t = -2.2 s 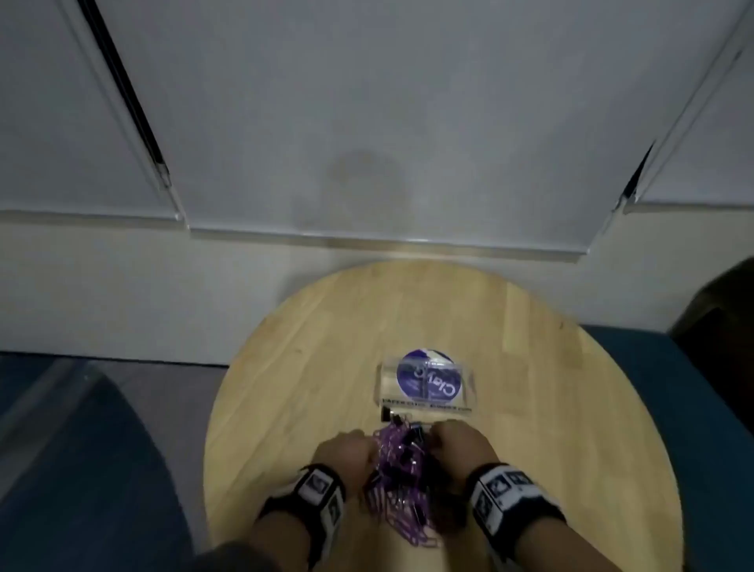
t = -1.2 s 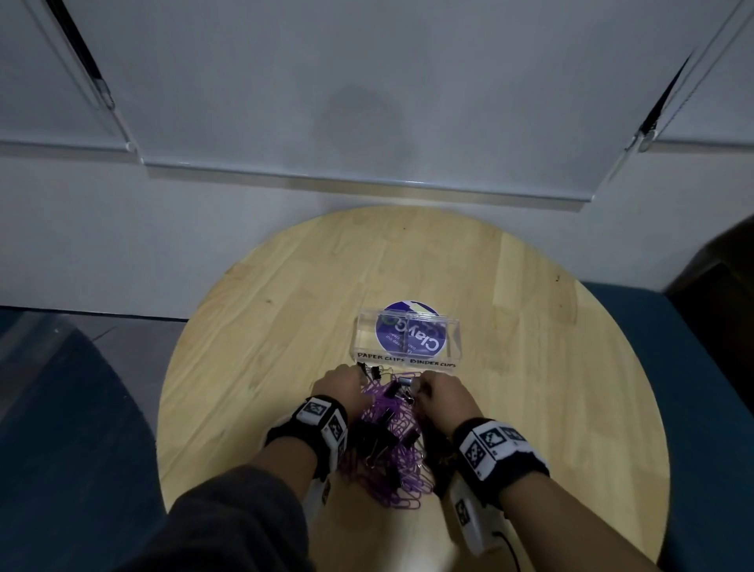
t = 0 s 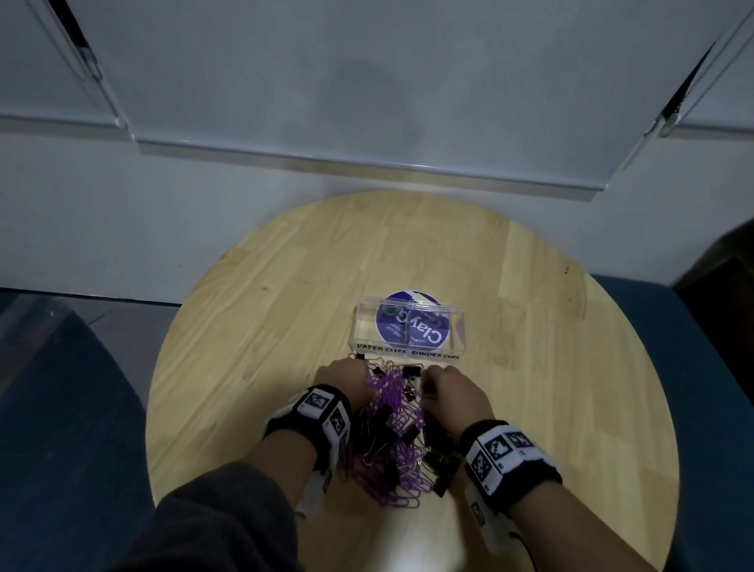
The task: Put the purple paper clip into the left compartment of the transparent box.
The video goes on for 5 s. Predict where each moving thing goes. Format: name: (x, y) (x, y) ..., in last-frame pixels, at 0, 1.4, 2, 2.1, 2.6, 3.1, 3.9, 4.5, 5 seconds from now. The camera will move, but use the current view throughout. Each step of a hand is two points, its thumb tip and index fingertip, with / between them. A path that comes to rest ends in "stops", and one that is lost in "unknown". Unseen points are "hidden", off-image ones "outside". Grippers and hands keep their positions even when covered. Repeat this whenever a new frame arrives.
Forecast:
bunch of purple paper clips: hidden (345, 374) (328, 311) (334, 304) (358, 317) (382, 330) stops
purple paper clip: hidden hidden (369, 279) (367, 299) hidden hidden hidden hidden hidden
left hand: (372, 383)/(360, 380) (350, 374)/(352, 371) (321, 309)/(330, 298) (331, 305)/(337, 294) (384, 318)/(382, 322) (348, 374)/(342, 357) (340, 402)/(351, 397) (360, 405)/(360, 392) (359, 377)/(356, 379)
right hand: (426, 394)/(425, 381) (403, 410)/(399, 402) (383, 287)/(379, 293) (385, 306)/(381, 312) (429, 355)/(428, 363) (416, 373)/(423, 363) (391, 412)/(381, 384) (392, 401)/(393, 396) (404, 366)/(407, 377)

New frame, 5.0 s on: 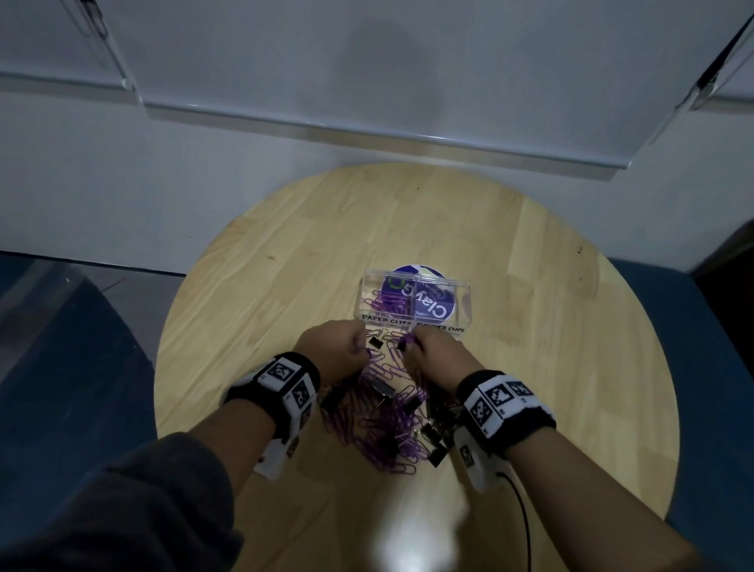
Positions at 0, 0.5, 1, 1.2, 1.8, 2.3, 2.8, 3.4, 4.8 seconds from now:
bunch of purple paper clips: (409, 339) (410, 341) (411, 343) hidden hidden hidden (402, 238) hidden hidden
left hand: (362, 347)/(359, 348) (354, 333)/(346, 349) (365, 328)/(363, 327) (370, 357)/(369, 352) (365, 360)/(370, 348) (365, 360)/(361, 354) (345, 320)/(348, 325) (377, 273)/(376, 276) (341, 348)/(347, 331)
right hand: (407, 338)/(410, 349) (393, 369)/(402, 359) (406, 354)/(412, 351) (421, 342)/(416, 349) (393, 363)/(394, 358) (401, 363)/(404, 358) (395, 234)/(390, 231) (408, 278)/(408, 286) (447, 333)/(435, 340)

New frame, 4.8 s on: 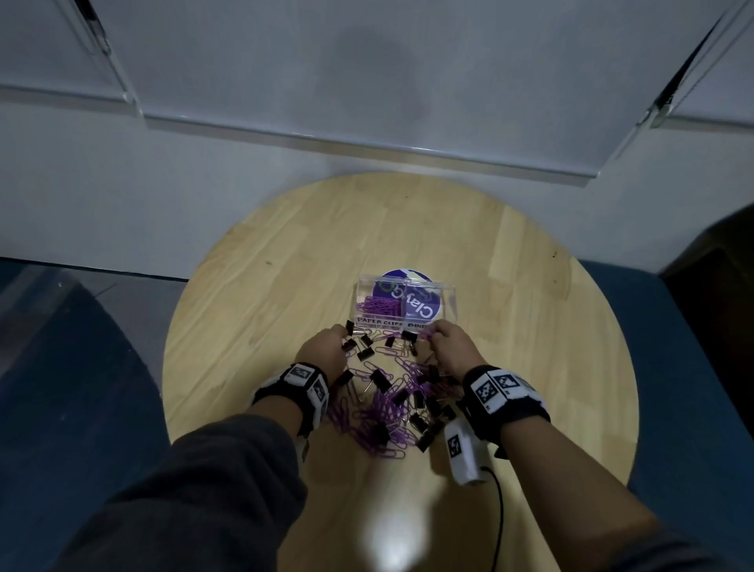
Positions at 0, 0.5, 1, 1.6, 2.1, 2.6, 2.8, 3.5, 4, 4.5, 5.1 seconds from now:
bunch of purple paper clips: hidden hidden hidden hidden (390, 358) (369, 357) (367, 352) (363, 381) hidden hidden (374, 271)
bunch of purple paper clips: hidden hidden hidden hidden hidden hidden hidden hidden hidden (332, 363) (329, 327)
left hand: (335, 347)/(341, 331) (323, 350)/(336, 349) (336, 407)/(352, 393) (336, 389)/(345, 388) (345, 374)/(347, 356) (322, 359)/(312, 375) (317, 363)/(307, 381) (332, 402)/(340, 379) (324, 385)/(323, 385) (338, 371)/(331, 368) (307, 339)/(307, 346)
right hand: (432, 332)/(421, 338) (419, 346)/(410, 352) (376, 388)/(386, 380) (368, 394)/(384, 376) (389, 365)/(394, 365) (356, 369)/(372, 369) (359, 377)/(363, 365) (362, 403)/(366, 387) (374, 401)/(374, 388) (376, 401)/(375, 388) (367, 273)/(369, 278)

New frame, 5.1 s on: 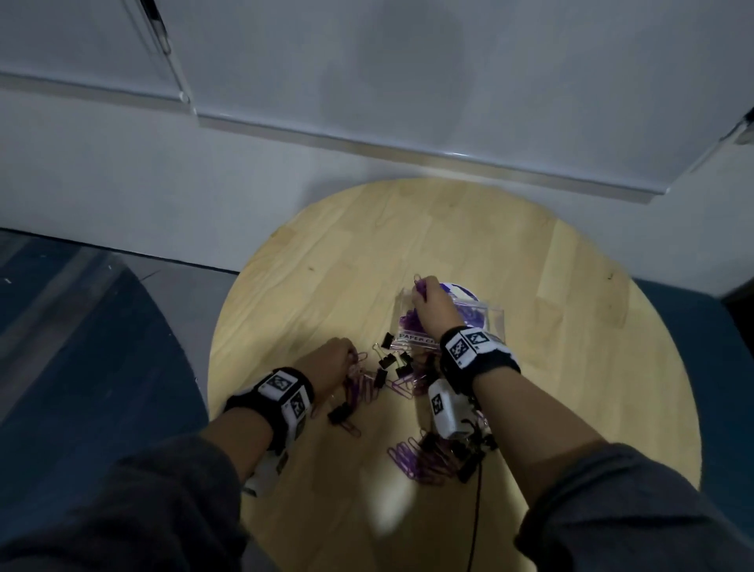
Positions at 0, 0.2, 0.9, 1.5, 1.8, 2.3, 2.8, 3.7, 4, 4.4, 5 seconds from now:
bunch of purple paper clips: (421, 288) (420, 313) hidden hidden hidden hidden hidden hidden hidden hidden hidden
bunch of purple paper clips: hidden hidden hidden hidden hidden hidden hidden hidden (381, 363) (382, 379) hidden
left hand: (350, 353)/(348, 359) (367, 323)/(367, 329) (385, 318)/(390, 310) (388, 385)/(392, 375) (391, 388)/(387, 380) (375, 373)/(385, 359) (378, 423)/(366, 393) (379, 384)/(376, 380) (375, 362)/(385, 359) (386, 370)/(385, 384) (374, 455)/(384, 443)
right hand: (414, 290)/(415, 294) (423, 317)/(419, 316) (447, 370)/(434, 350) (449, 389)/(447, 370) (465, 380)/(476, 378) (481, 368)/(478, 368) (446, 408)/(442, 376) (449, 386)/(443, 386) (459, 361)/(461, 380) (446, 376)/(439, 395) (448, 421)/(444, 432)

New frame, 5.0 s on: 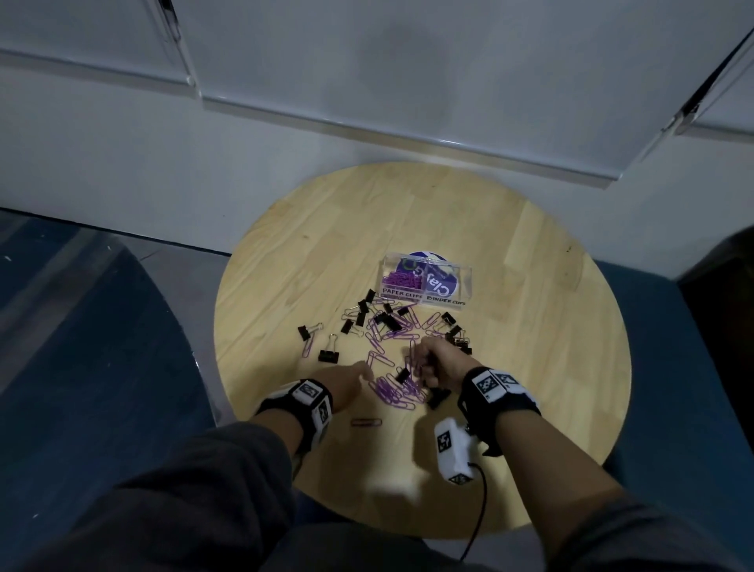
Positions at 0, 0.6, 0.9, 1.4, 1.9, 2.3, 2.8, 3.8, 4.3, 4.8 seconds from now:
bunch of purple paper clips: hidden hidden hidden hidden hidden hidden (365, 347) (374, 253) hidden hidden
left hand: (357, 382)/(366, 376) (379, 378)/(380, 370) (379, 368)/(375, 361) (360, 345)/(365, 342) (363, 382)/(378, 349) (378, 364)/(376, 357) (367, 347)/(356, 341) (397, 268)/(400, 268) (392, 305)/(399, 297) (372, 360)/(371, 360)
right hand: (419, 354)/(415, 360) (398, 403)/(412, 385) (397, 375)/(405, 354) (414, 363)/(406, 357) (406, 368)/(414, 370) (405, 376)/(417, 361) (409, 350)/(410, 355) (447, 287)/(446, 298) (438, 348)/(440, 332) (425, 329)/(424, 331)

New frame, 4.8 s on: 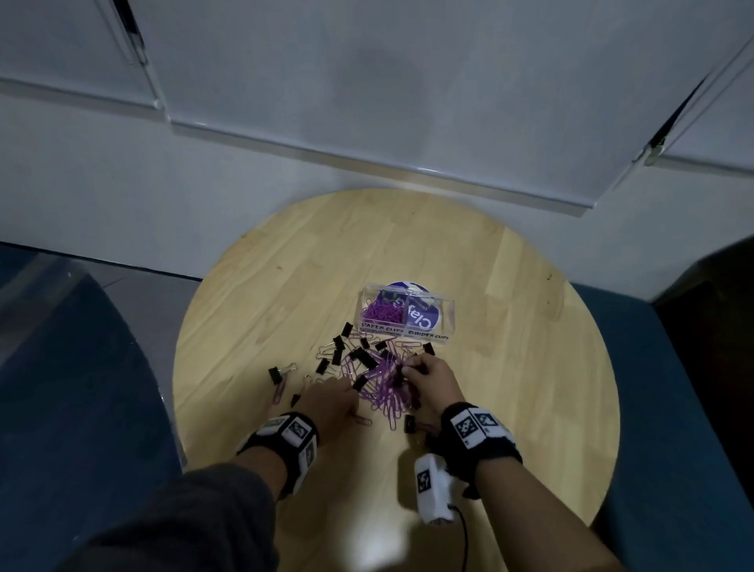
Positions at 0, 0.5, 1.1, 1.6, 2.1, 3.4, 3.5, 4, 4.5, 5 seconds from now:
left hand: (350, 405)/(350, 404) (336, 392)/(342, 392) (345, 451)/(352, 424) (384, 408)/(373, 375) (357, 409)/(363, 387) (336, 416)/(349, 393) (326, 416)/(339, 394) (354, 371)/(354, 368) (337, 367)/(344, 351) (313, 384)/(331, 375)
right hand: (407, 370)/(406, 372) (448, 374)/(445, 377) (431, 406)/(427, 405) (415, 439)/(422, 415) (419, 411)/(413, 390) (420, 383)/(426, 366) (424, 384)/(425, 367) (430, 388)/(424, 389) (385, 392)/(404, 407) (394, 395)/(395, 401)

